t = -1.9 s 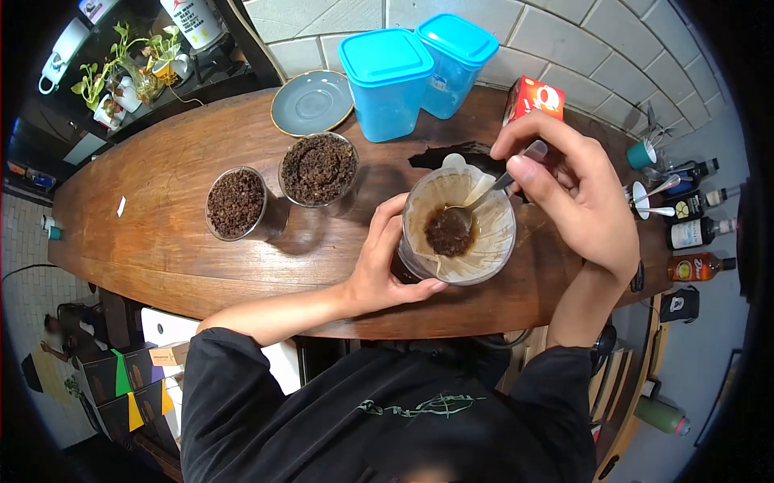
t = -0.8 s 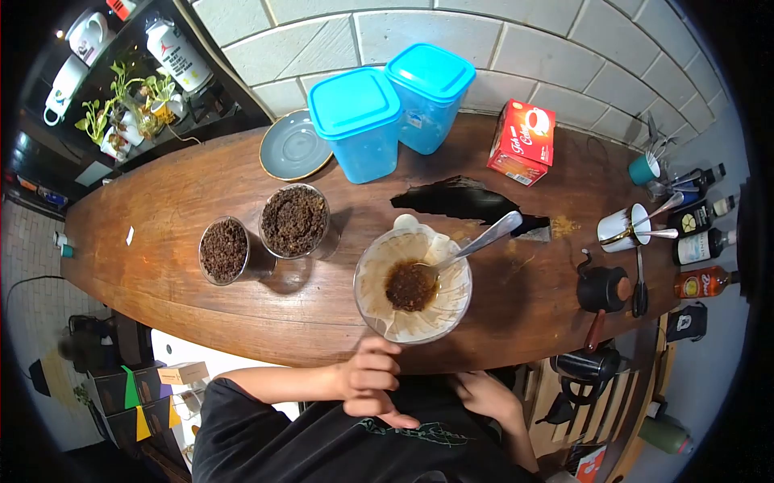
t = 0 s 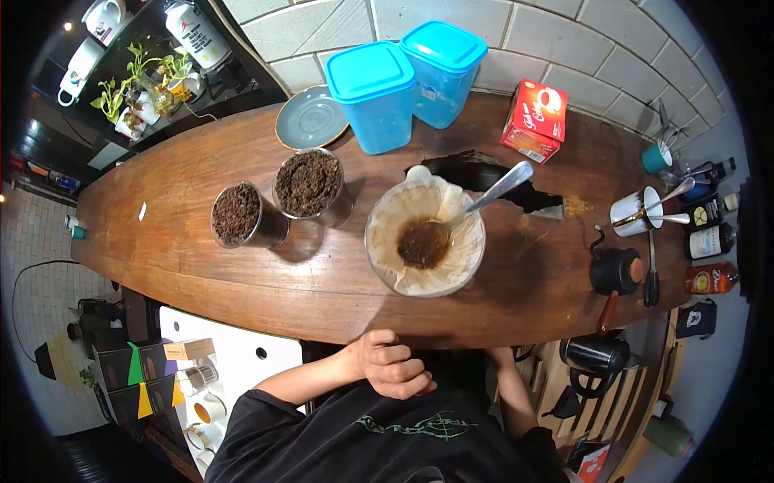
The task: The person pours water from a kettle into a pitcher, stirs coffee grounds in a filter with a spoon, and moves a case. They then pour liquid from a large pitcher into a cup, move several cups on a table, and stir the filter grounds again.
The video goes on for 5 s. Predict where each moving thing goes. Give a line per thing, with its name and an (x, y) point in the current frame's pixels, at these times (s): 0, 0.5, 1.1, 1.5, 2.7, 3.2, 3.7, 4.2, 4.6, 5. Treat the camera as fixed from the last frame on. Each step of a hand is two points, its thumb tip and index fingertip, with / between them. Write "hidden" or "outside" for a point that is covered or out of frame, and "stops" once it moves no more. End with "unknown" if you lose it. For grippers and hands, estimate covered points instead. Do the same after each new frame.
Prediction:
gray cooler case: hidden (435, 339) (440, 312) (449, 302) (442, 303) (463, 330) (427, 341) (427, 341) hidden hidden
left hand: (437, 381)/(428, 377) (398, 343)/(391, 336) (373, 314)/(350, 301) (371, 313)/(352, 300) (373, 319)/(356, 309) (407, 354)/(385, 335) (393, 344)/(330, 301) (411, 307)/(365, 208) (411, 304)/(384, 202) (406, 308)/(393, 207)
right hand: (480, 357)/(492, 338) (474, 297)/(497, 280) (495, 316)/(525, 304) (500, 322)/(526, 307) (505, 327)/(528, 308) (503, 325)/(526, 304) (502, 313)/(521, 292) (500, 305)/(517, 286) (503, 380)/(496, 375) (571, 204)/(565, 181)

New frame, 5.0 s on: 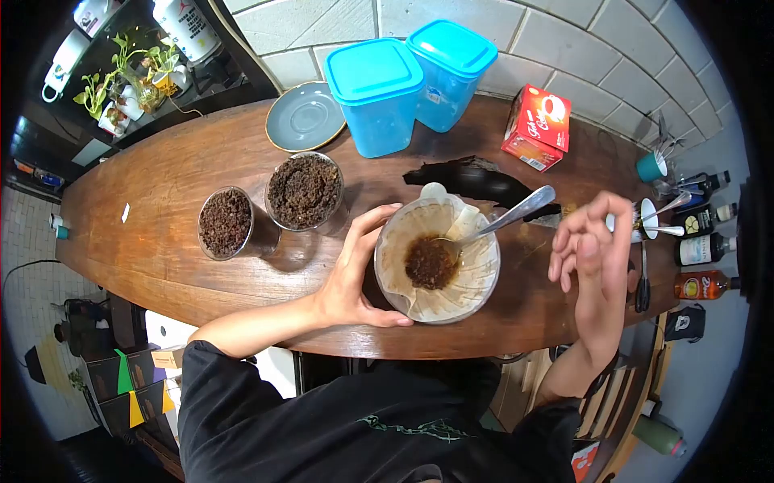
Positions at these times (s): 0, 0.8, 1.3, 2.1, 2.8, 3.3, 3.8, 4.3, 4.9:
metal spoon: (498, 223) (487, 240) (454, 251) (440, 260) (432, 261) (459, 260) (442, 272) stops
left hand: (409, 325)/(396, 219) (409, 327)/(405, 239) (402, 322)/(409, 242) (405, 317)/(406, 241) (407, 318)/(406, 247) stops
right hand: (588, 231)/(580, 204) (517, 249)/(502, 219) (491, 268)/(463, 237) (461, 274)/(451, 258) (452, 290)/(445, 269) (486, 303)/(485, 282) (473, 307)/(469, 290) stops

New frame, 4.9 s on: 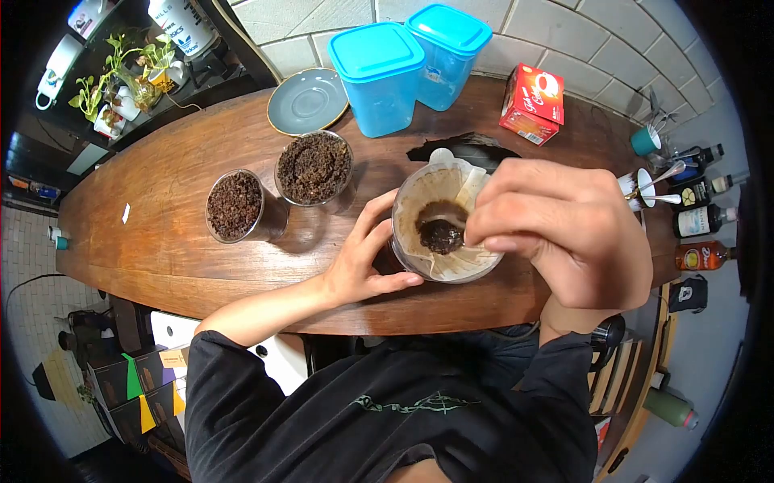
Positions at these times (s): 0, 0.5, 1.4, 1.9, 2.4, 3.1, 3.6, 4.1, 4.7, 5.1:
metal spoon: (458, 225) (456, 227) (458, 215) (477, 201) (493, 222) (508, 210) (480, 231) (500, 223) (496, 234) (488, 230)
right hand: (495, 247)/(489, 233) (493, 243)/(489, 228) (488, 243)/(490, 227) (507, 208)/(503, 200) (521, 217)/(512, 219) (554, 217)/(546, 208) (519, 245)/(515, 240) (546, 208)/(529, 212) (542, 272)/(537, 262) (527, 272)/(522, 250)

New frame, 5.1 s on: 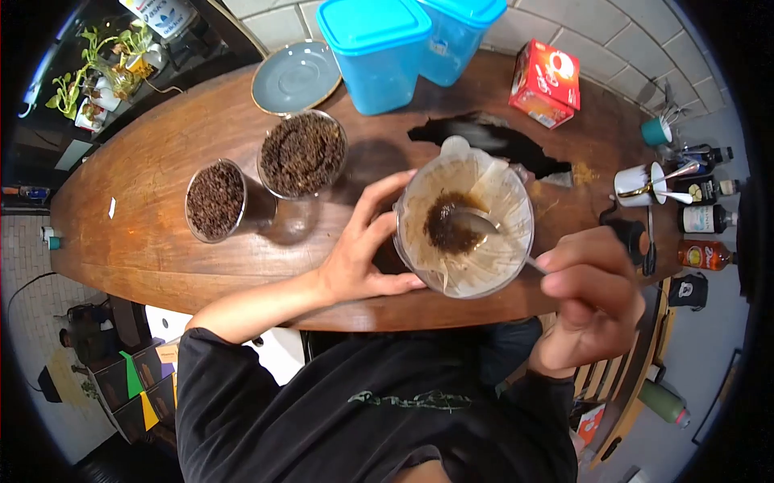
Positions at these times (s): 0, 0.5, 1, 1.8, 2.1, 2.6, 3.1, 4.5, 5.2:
metal spoon: (513, 246) (520, 241) (514, 237) (528, 241) (540, 235) (526, 256) (559, 239) hidden hidden
left hand: (425, 284)/(419, 217) (417, 288)/(417, 217) (415, 293)/(414, 209) (420, 288)/(416, 209) (425, 287)/(413, 194) (422, 293)/(389, 214) (414, 353)/(374, 341) (558, 464)/(550, 461) outside
right hand: (556, 304)/(551, 274) (576, 298)/(568, 268) (565, 320)/(551, 271) (548, 295)/(545, 259) (615, 278)/(587, 243) (548, 265)/(552, 249) (594, 272)/(589, 211) (570, 479)/(565, 477) (567, 460)/(557, 462)

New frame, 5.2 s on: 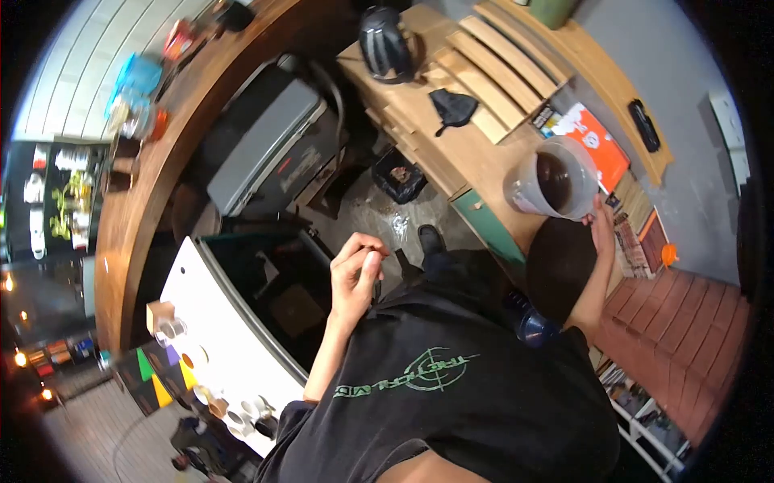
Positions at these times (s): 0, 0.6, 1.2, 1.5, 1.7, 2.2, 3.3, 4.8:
large clear plastic pitcher: (551, 180) (547, 186) (539, 197) (477, 231) (417, 264) (316, 345) (282, 337) (265, 316)
white cup with brown handle: (254, 407) (254, 407) (254, 407) (254, 407) (254, 407) (254, 407) (252, 384) (260, 327)
left hand: (378, 251)/(385, 256) (379, 304)/(395, 308) (387, 341)/(402, 339) (343, 385)/(356, 380) (317, 403)/(314, 404) (267, 412)/(270, 419) (262, 396)/(271, 396) (261, 341)/(271, 347)
right hand: (597, 195)/(592, 214) (588, 195)/(591, 212) (586, 200)/(590, 216) (535, 217)/(550, 231) (466, 251)/(485, 257) (329, 346)/(353, 354) (276, 335)/(300, 340) (233, 317)/(265, 309)

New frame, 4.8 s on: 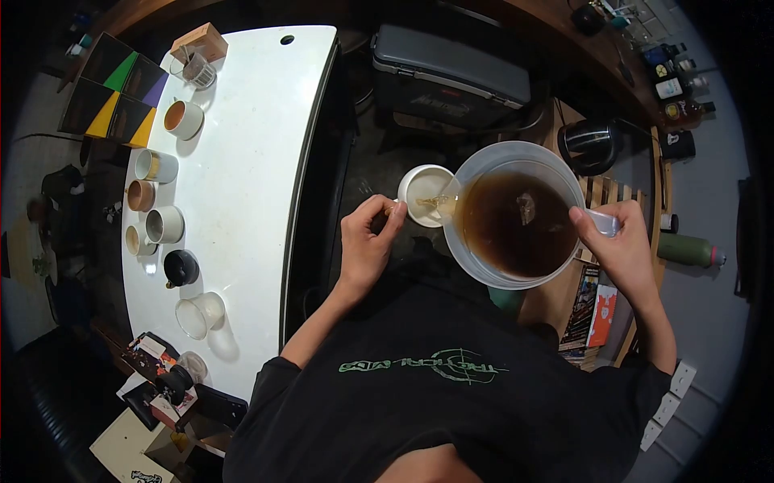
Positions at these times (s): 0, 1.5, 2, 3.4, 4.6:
large clear plastic pitcher: (514, 215) (498, 213) (497, 218) (559, 240) (602, 293)
white cup with brown handle: (427, 196) (407, 203) (405, 207) (474, 217) (542, 244)
left hand: (403, 206)/(394, 219) (382, 213)/(376, 231) (380, 217)/(375, 236) (444, 219)/(441, 239) (537, 243)/(529, 260)
right hand: (572, 210)/(580, 234) (557, 206)/(581, 224) (557, 213)/(584, 223) (611, 263)/(601, 284) (609, 323)/(604, 332)

